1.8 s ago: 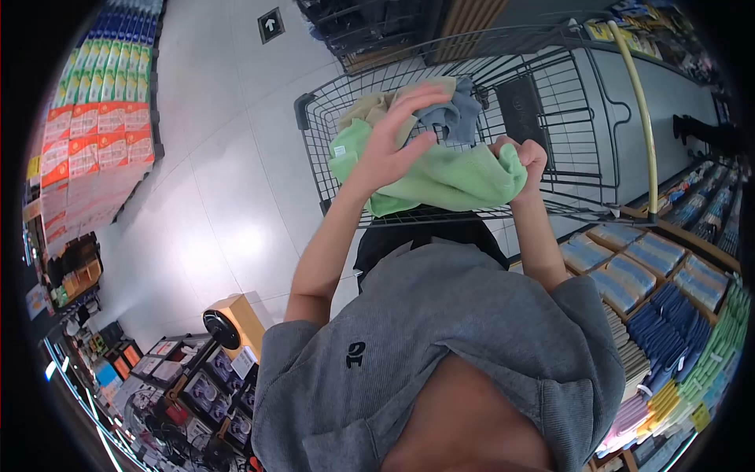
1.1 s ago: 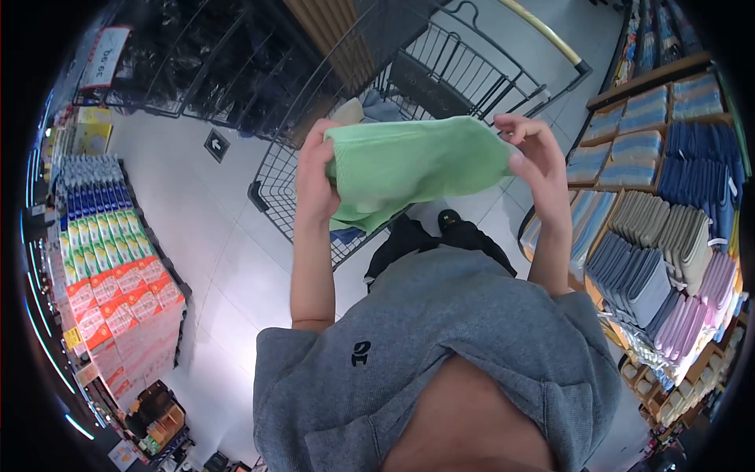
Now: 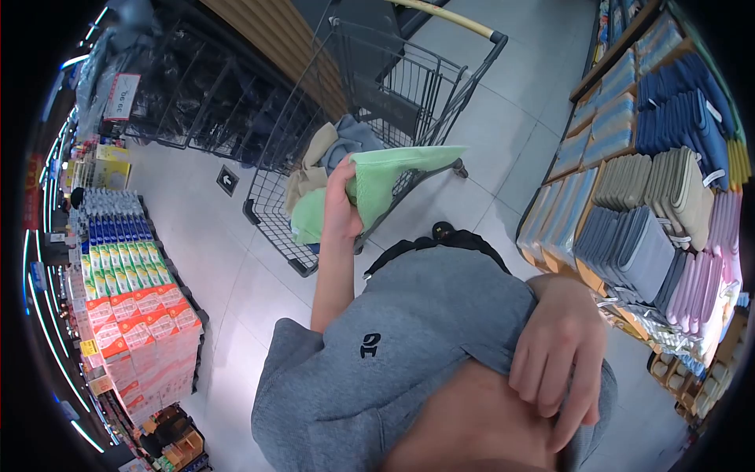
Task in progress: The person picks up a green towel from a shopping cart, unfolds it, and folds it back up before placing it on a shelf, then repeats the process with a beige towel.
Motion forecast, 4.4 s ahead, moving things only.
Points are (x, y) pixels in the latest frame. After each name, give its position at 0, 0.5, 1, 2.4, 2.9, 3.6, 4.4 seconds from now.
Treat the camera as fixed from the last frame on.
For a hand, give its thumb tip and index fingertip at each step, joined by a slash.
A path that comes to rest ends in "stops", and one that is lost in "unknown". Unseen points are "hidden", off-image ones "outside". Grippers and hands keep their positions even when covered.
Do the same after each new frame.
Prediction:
light green towel: (375, 181) (389, 239) (508, 425) (631, 418) (652, 422) (667, 417) (659, 410)
left hand: (352, 163)/(368, 156) (378, 216)/(392, 219) (529, 413)/(538, 407) (635, 417)/(636, 416) (653, 421)/(656, 418) (667, 417)/(672, 413) (658, 407)/(663, 404)
right hand: (590, 416)/(555, 430) outside/(437, 458) (524, 425)/(545, 409) outside outside (651, 470)/(661, 455) (650, 471)/(649, 471)

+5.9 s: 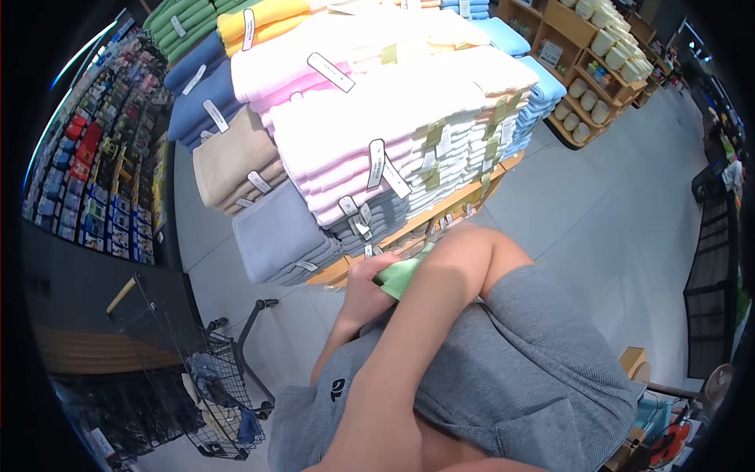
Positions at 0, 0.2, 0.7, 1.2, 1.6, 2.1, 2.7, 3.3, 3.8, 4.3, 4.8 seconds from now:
light green towel: (401, 276) (445, 307) (404, 247) (420, 224) (522, 203) (537, 229) (575, 225) (513, 211) (377, 87) (347, 84) (348, 36)
left hand: (412, 278)/(407, 270) (410, 277)/(404, 268) (379, 262)/(375, 242) (405, 221)/(400, 209) (424, 253)/(421, 233) (501, 216)/(498, 200) (387, 259)/(382, 254) (187, 344)/(183, 330) (196, 67)/(191, 70) (143, 66)/(148, 62) unknown
right hand: outside outside (317, 320)/(285, 294) (451, 191)/(433, 178) (589, 159)/(573, 136) (564, 190)/(553, 176) (702, 174)/(698, 160) (674, 85)/(664, 77) outside outside outside

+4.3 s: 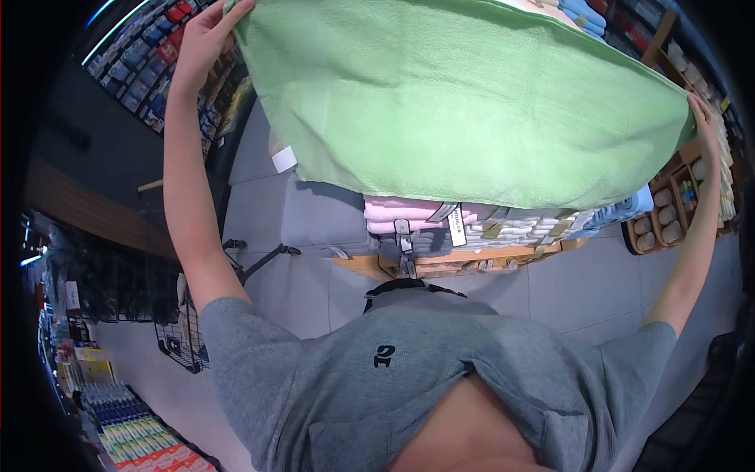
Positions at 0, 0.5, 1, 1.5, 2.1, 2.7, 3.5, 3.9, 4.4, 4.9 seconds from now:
light green towel: (454, 106) (476, 58) (497, 82) (501, 125) (515, 135) (541, 85) (585, 203) (623, 245) (598, 235) (522, 40)

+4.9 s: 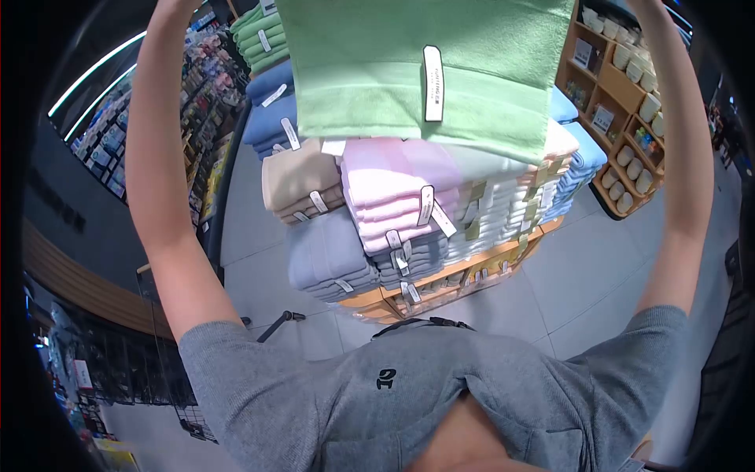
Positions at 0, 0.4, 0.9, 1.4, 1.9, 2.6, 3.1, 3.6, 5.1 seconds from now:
light green towel: (425, 59) (421, 159) (422, 168) (413, 162) (412, 147) (413, 159) (411, 162) (409, 176) (423, 180)

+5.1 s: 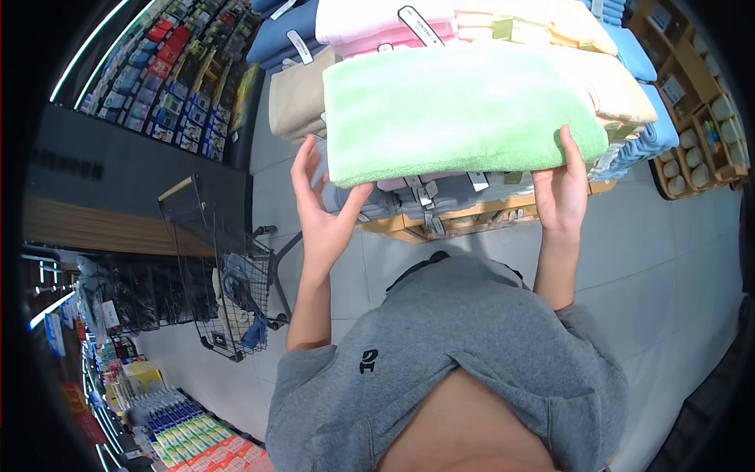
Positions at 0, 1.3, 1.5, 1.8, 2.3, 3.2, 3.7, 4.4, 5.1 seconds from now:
light green towel: (454, 116) (382, 106) (390, 126) (425, 198) (367, 280) (258, 291) (218, 233) (197, 128) outside
left hand: (367, 184)/(326, 138) (339, 148)/(347, 126) (356, 162)/(352, 124) (375, 242)/(383, 198) (272, 313)/(310, 265) (227, 311)/(244, 300) (193, 253)/(202, 246) (176, 138)/(194, 114) outside
right hand: (566, 129)/(559, 110) (373, 212)/(352, 147) (431, 139)/(448, 39) (483, 215)/(468, 97) (393, 256)/(366, 190) (241, 276)/(254, 267) (217, 205)/(225, 211) (186, 123)/(203, 94) (171, 5)/outside

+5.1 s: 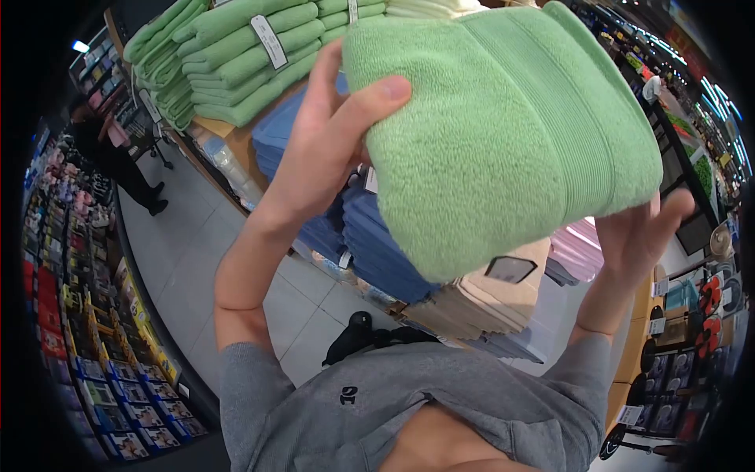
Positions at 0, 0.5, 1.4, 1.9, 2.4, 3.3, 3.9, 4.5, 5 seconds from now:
light green towel: (501, 136) (394, 16) (383, 34) (380, 30) (394, 35) (379, 39) (379, 39) (371, 27) (372, 30)
left hand: (397, 75)/(377, 33) (356, 7)/outside (354, 43)/(370, 19) (353, 47)/(363, 32) (368, 16)/(368, 7) (291, 145)/(314, 129) (340, 64)/(340, 53) (347, 48)/(349, 49) (330, 31)/(338, 24)
right hand: (689, 183)/(626, 110) outside (368, 40)/(384, 20) (387, 52)/(382, 28) (410, 17)/(412, 10) (403, 61)/(413, 39) (429, 114)/(443, 109) (391, 41)/(385, 27) (388, 53)/(379, 30)

